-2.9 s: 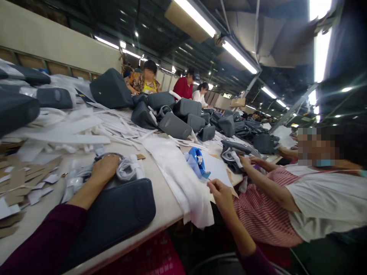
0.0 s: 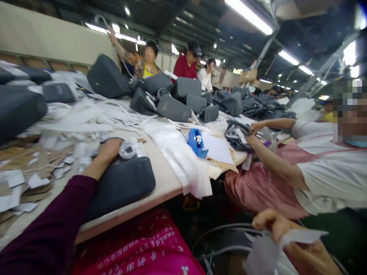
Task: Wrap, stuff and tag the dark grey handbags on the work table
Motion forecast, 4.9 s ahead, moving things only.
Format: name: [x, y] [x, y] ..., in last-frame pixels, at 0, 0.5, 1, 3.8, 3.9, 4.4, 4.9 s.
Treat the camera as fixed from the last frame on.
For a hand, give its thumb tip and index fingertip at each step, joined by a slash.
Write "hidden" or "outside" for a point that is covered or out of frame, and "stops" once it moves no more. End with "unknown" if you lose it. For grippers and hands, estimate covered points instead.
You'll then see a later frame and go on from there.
dark grey handbag: hidden [120, 187] [122, 187] [96, 191] [90, 192] [104, 188] [110, 188]
translucent wrapping strip: [274, 248] [177, 186] [163, 186] [112, 220] [110, 203] [104, 150] [105, 153]
right hand: [276, 239]/[270, 242] [161, 158]/[166, 161] [146, 155]/[151, 157] [115, 222]/[121, 217] [107, 179]/[111, 181] [98, 135]/[100, 136] [98, 134]/[103, 141]

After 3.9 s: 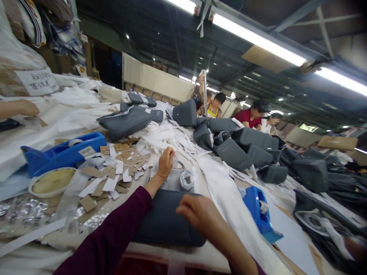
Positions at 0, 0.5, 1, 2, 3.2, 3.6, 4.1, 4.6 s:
translucent wrapping strip: [172, 239] [174, 171] [174, 175] [172, 193] [170, 211] stops
left hand: [173, 153]/[174, 156] [167, 155]/[170, 155] [172, 157]/[174, 162] [176, 164]/[178, 166] [161, 225]/[171, 222] [161, 233]/[170, 227] stops
right hand: [179, 211]/[182, 215] [175, 157]/[176, 158] [179, 158]/[179, 165] [167, 217]/[161, 215] [184, 266]/[178, 257] [158, 262]/[155, 266] [158, 269]/[152, 269] [164, 268]/outside

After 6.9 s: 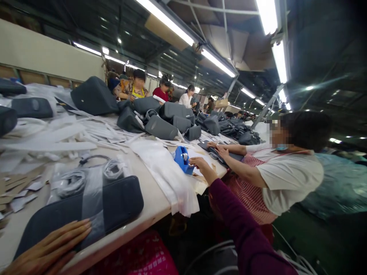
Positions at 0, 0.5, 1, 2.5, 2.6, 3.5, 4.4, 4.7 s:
dark grey handbag: hidden hidden [86, 216] [90, 218] [91, 217] [91, 217] [80, 246] [81, 244]
translucent wrapping strip: hidden hidden [88, 208] [90, 228] [89, 216] [86, 228] stops
piece of clear tape: [187, 160] [191, 167] [195, 179] [87, 216] [92, 206] hidden hidden hidden
right hand: [191, 160]/[191, 164] [193, 168]/[193, 168] [199, 176]/[197, 180] [84, 212]/[79, 212] [93, 194]/[89, 189] unknown

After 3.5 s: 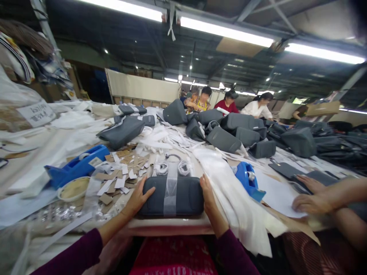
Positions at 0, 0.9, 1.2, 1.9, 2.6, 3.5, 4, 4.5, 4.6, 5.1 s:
dark grey handbag: [171, 196] [167, 212] [168, 212] [169, 212] [170, 212] [174, 204] [173, 209] [170, 214] [169, 213] [177, 203]
curved white foam insert: hidden hidden hidden [159, 143] [159, 143] [159, 143] [152, 141] [201, 160] [214, 180] [208, 215]
left hand: [153, 188]/[149, 174] [141, 201]/[141, 190] [173, 178]/[180, 171] unknown

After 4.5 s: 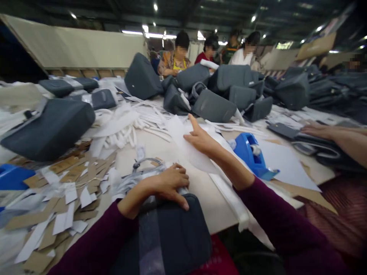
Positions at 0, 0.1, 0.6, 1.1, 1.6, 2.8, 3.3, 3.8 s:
dark grey handbag: [161, 233] [157, 237] [164, 230] [159, 235] [157, 237] [157, 243] [137, 264] outside
curved white foam insert: [189, 147] [211, 171] [210, 222] [202, 226] [208, 216] [200, 202] hidden hidden
left hand: [189, 210]/[188, 194] [191, 212]/[190, 195] [196, 210]/[193, 192] [194, 208]/[191, 190] [198, 198]/[193, 189] [195, 186]/[189, 190] unknown
right hand: [186, 136]/[186, 121] [212, 159]/[208, 146] [211, 199]/[203, 178] [191, 197]/[183, 178] [234, 232]/[217, 223] [215, 204]/[209, 210] [31, 198]/[18, 161] [83, 222]/[42, 240]

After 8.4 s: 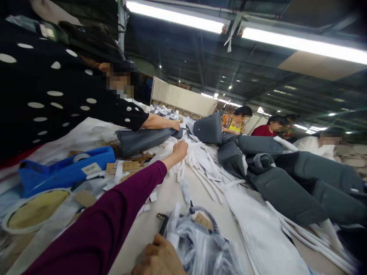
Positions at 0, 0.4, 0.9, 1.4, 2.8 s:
curved white foam insert: [171, 151] [89, 264] outside outside outside
left hand: [184, 147]/[185, 146] [129, 212]/[145, 187] outside/[141, 263] outside/[158, 249] outside

